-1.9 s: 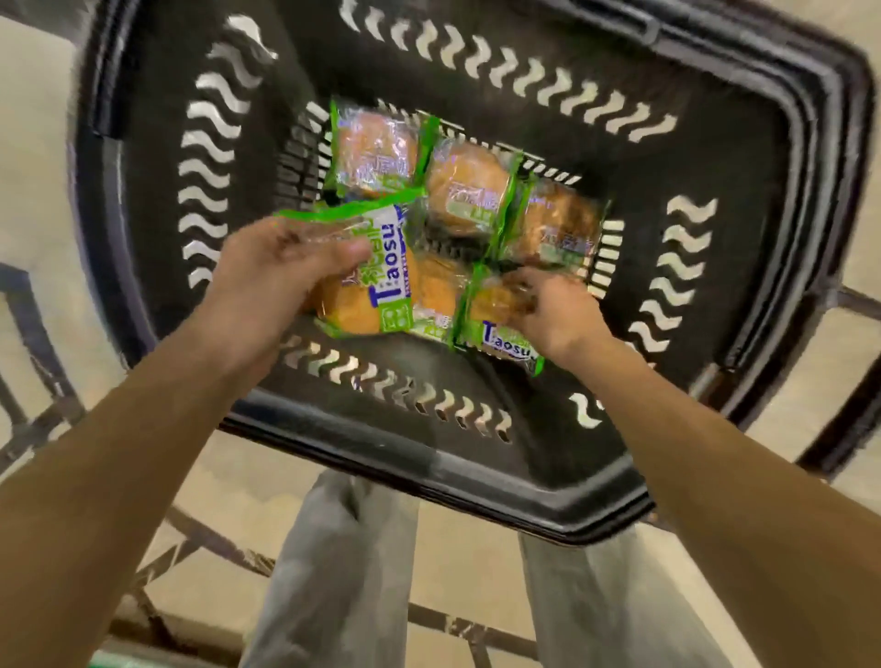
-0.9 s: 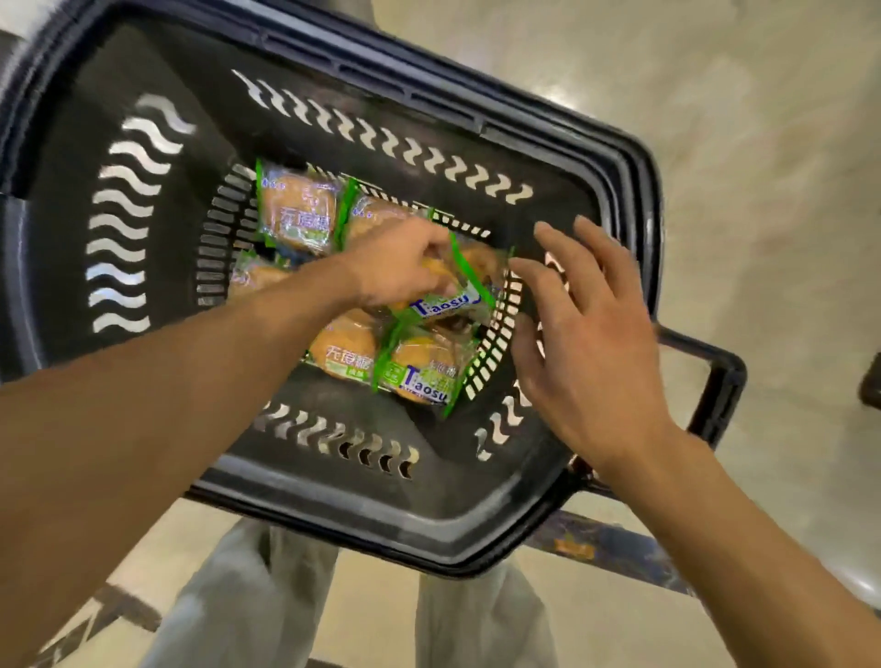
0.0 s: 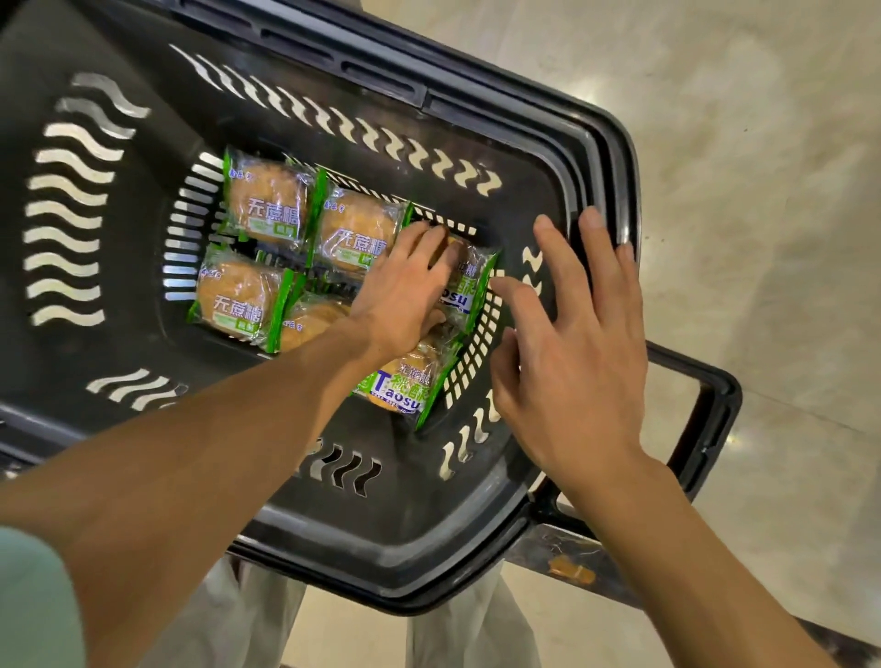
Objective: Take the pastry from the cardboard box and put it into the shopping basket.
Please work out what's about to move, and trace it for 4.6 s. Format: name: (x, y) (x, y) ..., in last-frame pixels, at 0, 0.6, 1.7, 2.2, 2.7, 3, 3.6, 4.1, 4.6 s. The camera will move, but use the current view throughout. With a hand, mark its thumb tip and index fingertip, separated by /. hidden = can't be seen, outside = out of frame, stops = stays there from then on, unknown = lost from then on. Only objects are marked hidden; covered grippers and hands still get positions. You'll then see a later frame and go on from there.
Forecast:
green-wrapped Taosu pastry: (452, 280) (432, 274) stops

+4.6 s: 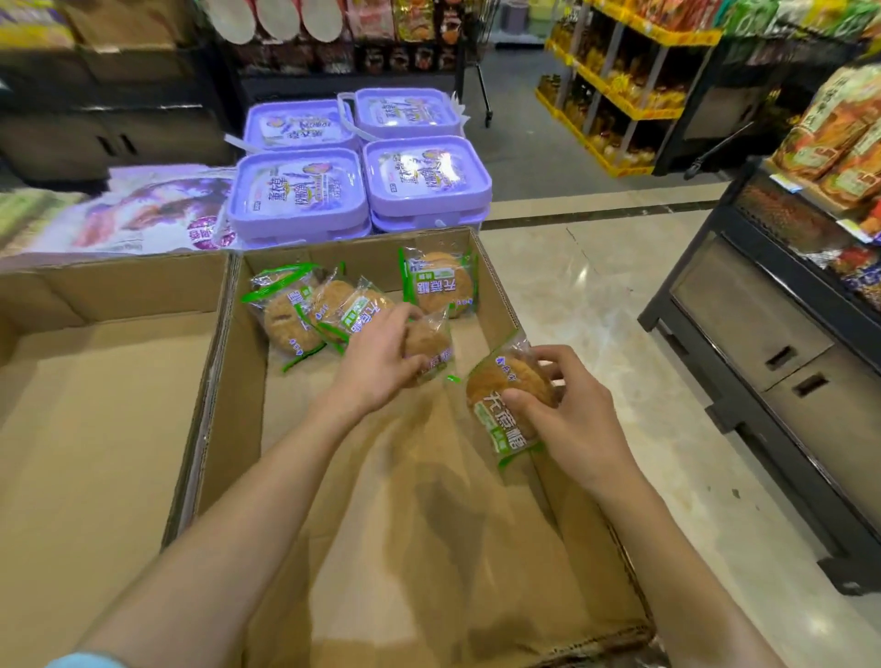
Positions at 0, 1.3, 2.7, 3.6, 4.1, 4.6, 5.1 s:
round pastry in green-edged wrapper: (508, 398) hidden outside stops
round pastry in green-edged wrapper: (424, 344) outside outside outside stops
left hand: (424, 361)/(415, 317) outside outside outside outside/(594, 664) outside unknown

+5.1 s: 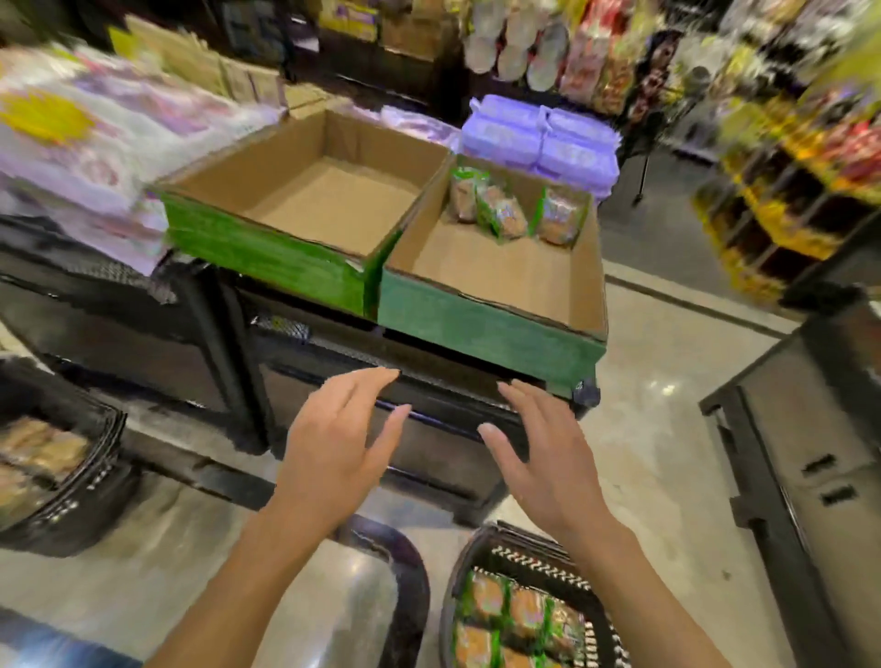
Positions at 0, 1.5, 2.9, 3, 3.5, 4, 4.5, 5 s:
round pastry in green-edged wrapper: (508, 218) (502, 199) (545, 195) (538, 190) (533, 339) outside outside (595, 635)
round pastry in green-edged wrapper: (490, 204) (490, 204) (486, 190) (477, 186) (443, 306) outside outside (536, 586)
left hand: (400, 405)/(391, 372) (459, 213)/(457, 206) (494, 193)/(481, 179) (484, 190)/(473, 171) (445, 307)/(445, 281) outside outside (540, 591)/(534, 566)
right hand: (487, 422)/(499, 386) (491, 217)/(519, 202) (535, 208)/(554, 203) (530, 201)/(549, 197) (534, 342)/(573, 349) outside outside (589, 654)/(597, 636)

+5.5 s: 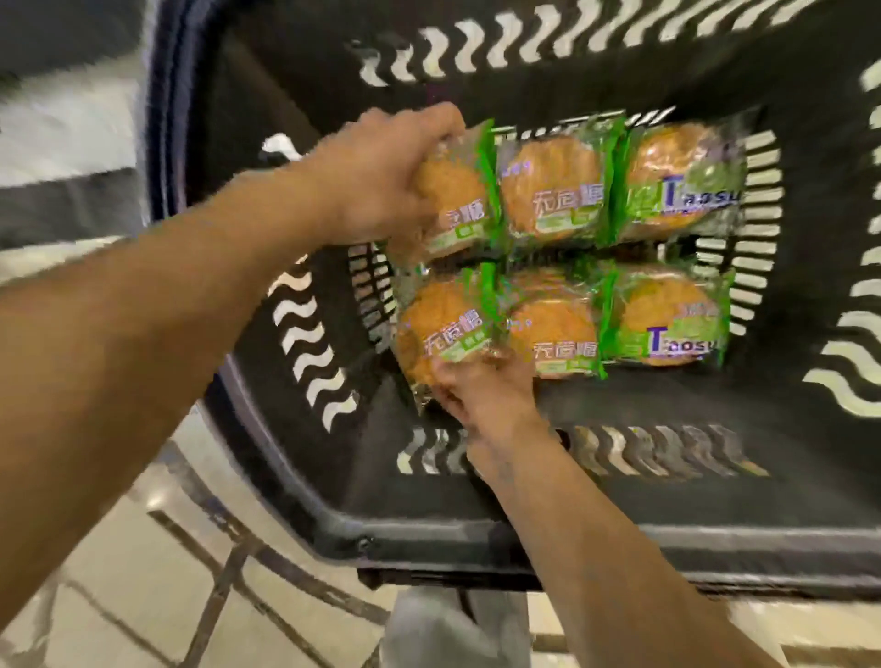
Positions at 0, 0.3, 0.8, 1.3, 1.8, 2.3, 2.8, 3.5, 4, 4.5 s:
round pastry in green-edged wrapper: (452, 197) (447, 195) (442, 207) (444, 212) (416, 213) stops
left hand: (437, 216)/(453, 159) (444, 198)/(464, 118) (438, 260)/(446, 141) (438, 259)/(455, 145) (290, 310)/outside unknown
right hand: (429, 373)/(461, 340) (429, 358)/(465, 354) (491, 352)/(464, 295) (472, 365)/(473, 294) (786, 457)/(776, 186) unknown

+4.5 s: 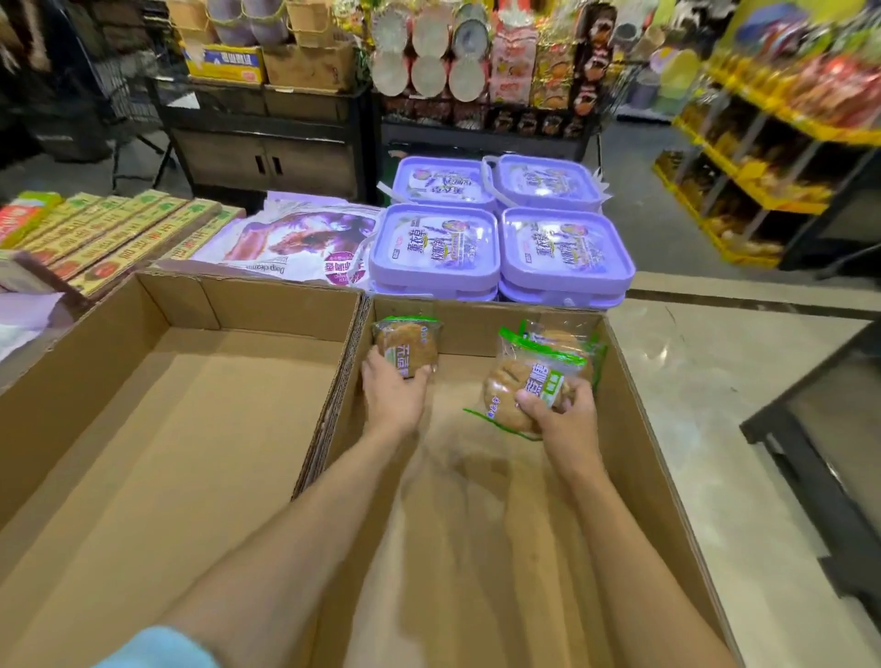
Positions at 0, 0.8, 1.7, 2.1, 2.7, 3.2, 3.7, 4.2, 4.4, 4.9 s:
round pastry in green-edged wrapper: (529, 387) (551, 407) hidden hidden hidden outside outside outside outside outside
round pastry in green-edged wrapper: (406, 347) (448, 363) outside hidden hidden outside outside outside outside outside
left hand: (429, 370)/(384, 356) (457, 373)/(427, 352) outside unknown
right hand: (519, 400)/(544, 384) (538, 416)/(580, 393) unknown

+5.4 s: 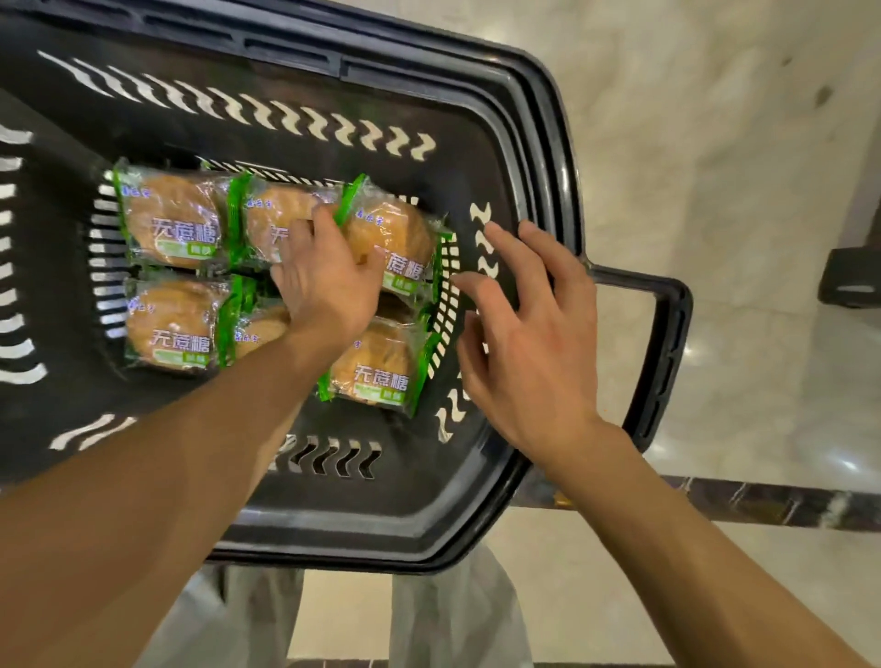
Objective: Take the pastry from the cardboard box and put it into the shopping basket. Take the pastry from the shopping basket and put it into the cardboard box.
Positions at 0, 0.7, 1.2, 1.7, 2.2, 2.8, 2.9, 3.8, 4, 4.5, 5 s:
left hand: (377, 248)/(331, 214) (408, 296)/(382, 204) unknown

